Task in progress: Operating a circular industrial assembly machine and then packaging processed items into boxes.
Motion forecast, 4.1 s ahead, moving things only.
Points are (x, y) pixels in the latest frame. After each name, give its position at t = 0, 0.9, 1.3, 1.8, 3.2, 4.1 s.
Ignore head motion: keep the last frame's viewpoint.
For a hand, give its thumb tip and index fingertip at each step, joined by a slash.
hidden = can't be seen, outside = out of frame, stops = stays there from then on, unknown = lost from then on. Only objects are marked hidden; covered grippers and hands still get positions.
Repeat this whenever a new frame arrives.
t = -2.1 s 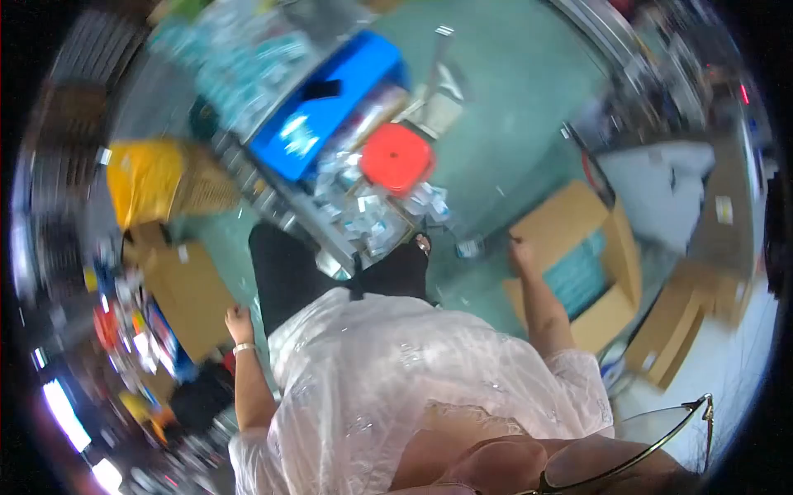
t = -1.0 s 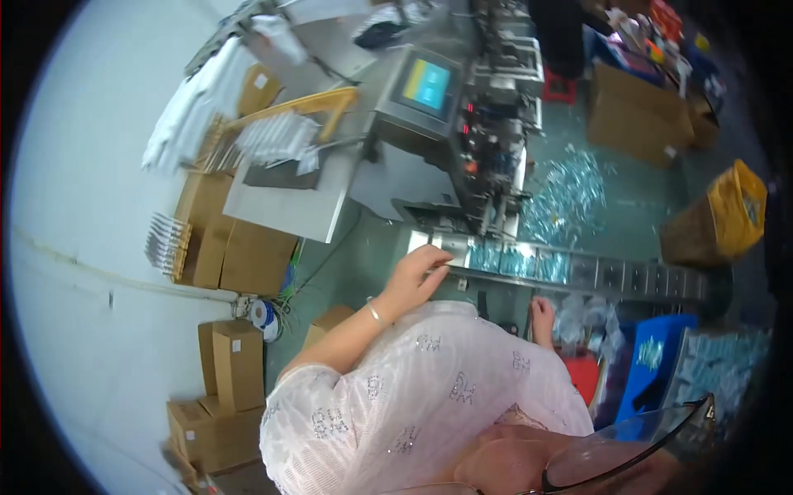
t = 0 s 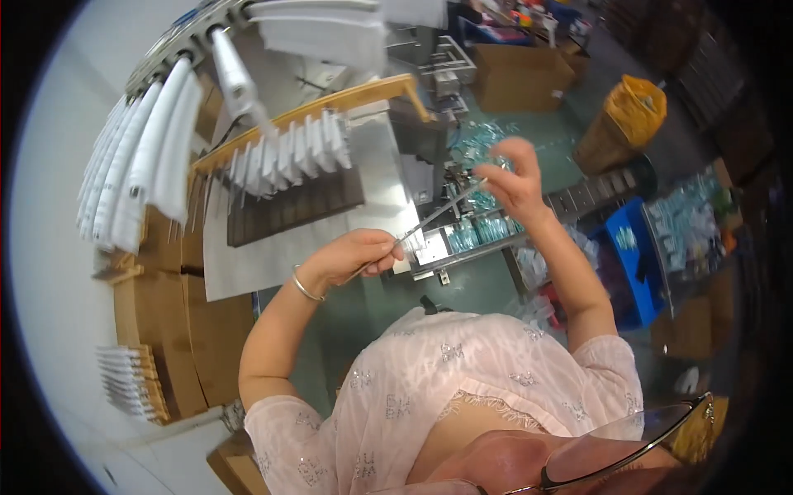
thin metal rod: (434, 217) (282, 281) (331, 303) (198, 308) (197, 279) (202, 261)
left hand: (392, 245)/(397, 259) (298, 263)/(309, 266) (243, 181)/(260, 189) (252, 150)/(255, 167) (279, 196)/(295, 187) (287, 200)/(271, 158)
right hand: (491, 179)/(492, 167) (352, 320)/(343, 314) (380, 377)/(381, 365) (268, 378)/(271, 360) (283, 316)/(272, 306) (298, 342)/(294, 325)

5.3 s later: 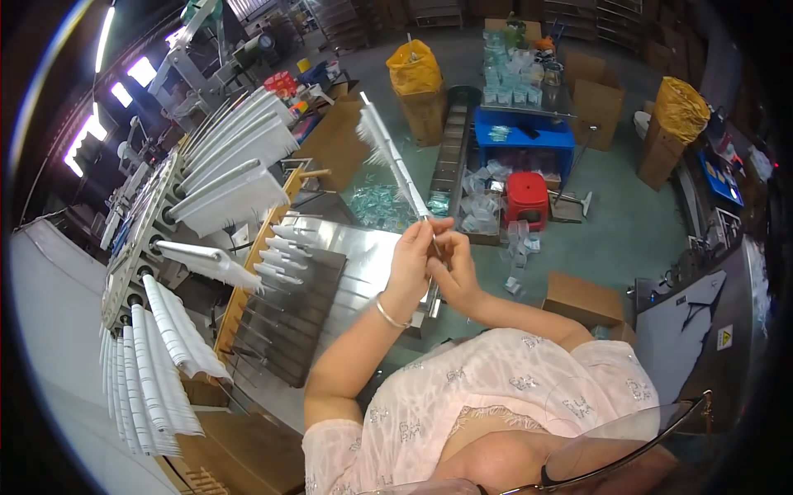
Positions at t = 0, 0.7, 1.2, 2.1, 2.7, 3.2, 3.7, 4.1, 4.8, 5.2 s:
thin metal rod: (399, 167) (455, 189) (446, 177) (381, 104) (309, 86) (271, 80) (223, 122) (222, 125) (223, 124) (238, 113)
bunch of white strips: (390, 158) (453, 195) (445, 185) (384, 103) (313, 88) (271, 92) (229, 129) (224, 129) stops
left hand: (430, 224)/(446, 225) (363, 187)/(373, 184) (364, 196)/(366, 187) (331, 132)/(329, 131) (270, 117)/(264, 108) (250, 118)/(235, 109) (356, 167)/(348, 156) (362, 246)/(359, 243) (363, 256)/(361, 252) (362, 255)/(359, 251)
right hand: (431, 259)/(439, 243) (549, 178)/(540, 177) (521, 145)/(514, 143) (423, 71)/(417, 76) (347, 60)/(341, 65) (299, 54)/(293, 62) (254, 82)/(249, 93) (253, 82)/(254, 98) (256, 80)/(256, 96) (271, 67)/(269, 81)

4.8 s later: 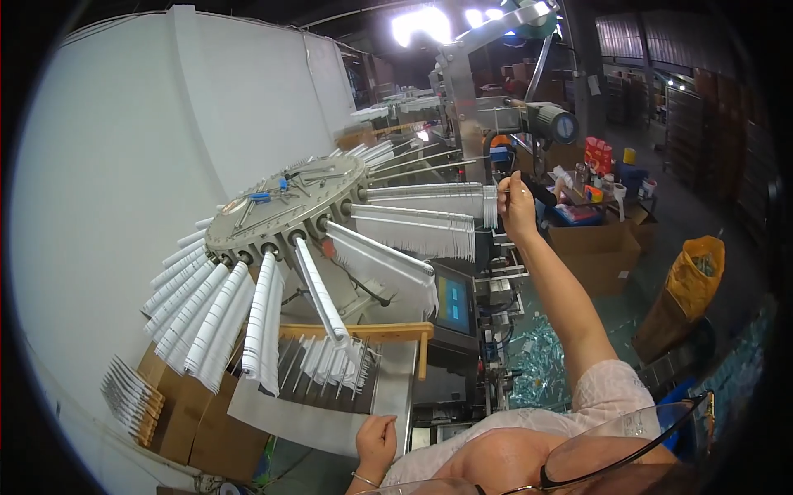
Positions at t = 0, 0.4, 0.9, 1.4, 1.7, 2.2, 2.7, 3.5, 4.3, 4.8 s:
thin metal rod: (440, 189) (468, 190) (576, 250) (538, 403) (518, 398) (325, 457) (279, 430) (283, 452) (301, 441) (318, 456)
bunch of white strips: hidden hidden hidden hidden hidden hidden hidden (279, 453) (298, 431) (316, 442)
left hand: (390, 422)/(393, 418) (390, 421)/(393, 418) (439, 417)/(444, 407) (513, 428)/(523, 394) (517, 427)/(514, 389) (324, 400)/(328, 401) (320, 335)/(333, 338) (317, 356)/(330, 353) (344, 337)/(342, 344) (355, 381)/(353, 374)
right hand: (518, 172)/(503, 191) (549, 171)/(534, 185) (652, 243)/(638, 255) (581, 400)/(576, 381) (485, 479)/(486, 463) outside (279, 457)/(277, 452) outside/(272, 492) (301, 477)/(295, 472) outside

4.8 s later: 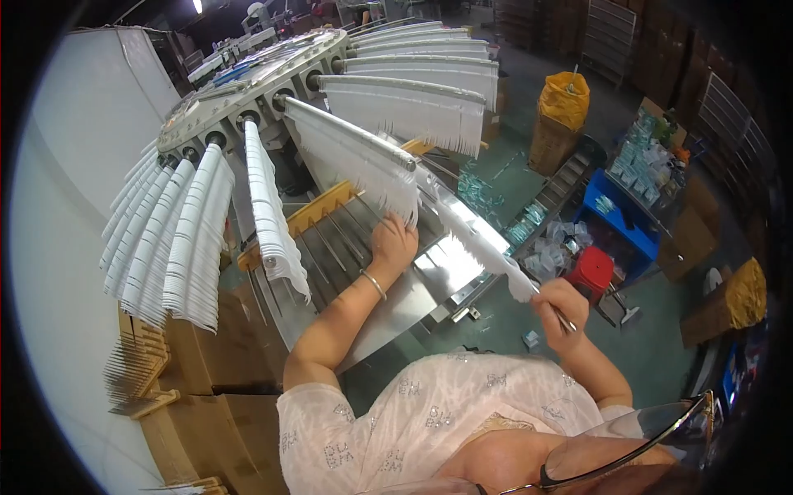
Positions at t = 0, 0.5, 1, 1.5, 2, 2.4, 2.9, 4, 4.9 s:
thin metal rod: (496, 250) (496, 236) (569, 245) (576, 140) (568, 139) (574, 150) (542, 125) (480, 34) (403, 32)
bunch of white strips: (481, 241) (492, 240) (572, 251) (578, 134) (581, 142) (584, 157) (547, 125) (481, 42) (410, 41)
left hand: (409, 220)/(400, 219) (433, 245)/(440, 202) (504, 266)/(498, 281) (580, 193)/(583, 197) (555, 166)/(553, 167) (513, 136)/(515, 142) (487, 128)/(487, 125) (435, 39)/(436, 23) (507, 155)/(507, 145)
right hand: (540, 302)/(538, 299) (578, 293)/(575, 287) (620, 216)/(616, 212) (582, 212)/(584, 204) (617, 173)/(615, 169) (626, 155)/(620, 156) (585, 114)/(581, 114) (519, 38)/(512, 38) (451, 16)/(440, 24)

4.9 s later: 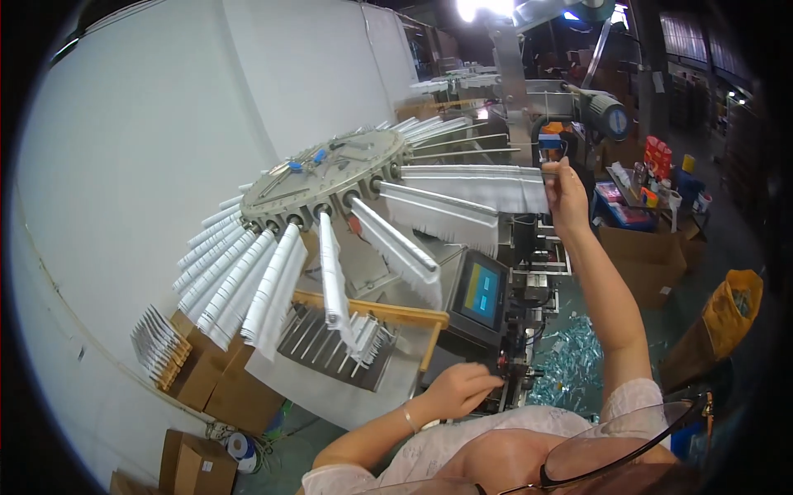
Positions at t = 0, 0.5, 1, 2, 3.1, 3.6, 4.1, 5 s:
thin metal rod: (477, 170) (483, 173) (495, 174) (499, 332) (489, 336) (510, 346) (415, 432) (334, 422)
left hand: (489, 389)/(500, 381) (408, 410)/(413, 406) (408, 406)/(413, 404) (456, 376)/(457, 345) (447, 381)/(443, 351) (504, 370)/(501, 348) (364, 427)/(373, 426) (356, 351)/(370, 353)
right hand: (564, 160)/(546, 168) (563, 161)/(551, 179) (575, 159)/(558, 175) (545, 232)/(526, 237) (515, 340)/(515, 333) (468, 428)/(477, 415) outside/(381, 494) (304, 456)/(302, 451)

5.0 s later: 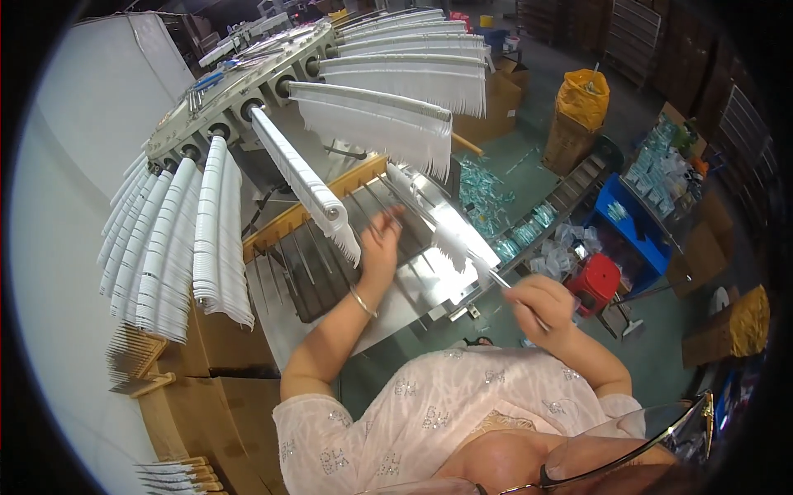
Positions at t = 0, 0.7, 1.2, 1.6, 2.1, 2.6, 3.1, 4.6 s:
thin metal rod: (477, 257) (471, 240) (503, 255) (430, 319) (373, 256) stops
wooden rack with metal pins: (335, 202) (335, 202) (335, 202) (335, 202) (334, 215) (296, 232) (161, 427) (126, 417)
wooden rack with metal pins: hidden hidden hidden hidden hidden hidden (166, 484) (153, 454)
bunch of white strips: (446, 241) (456, 231) (509, 265) (426, 332) (376, 265) stops
left hand: (391, 222)/(400, 216) (386, 178)/(399, 175) (428, 251)/(433, 238) (358, 337)/(359, 329) (282, 295)/(270, 277) (198, 291)/(205, 278) (209, 456)/(203, 449) (171, 482)/(161, 479)
right hand: (512, 301)/(511, 291) (511, 282)/(505, 274) (568, 291)/(558, 291) (502, 295)/(491, 298) (433, 196)/(433, 177) (438, 145)/(431, 137) (214, 398)/(222, 396) (227, 441)/(227, 438)

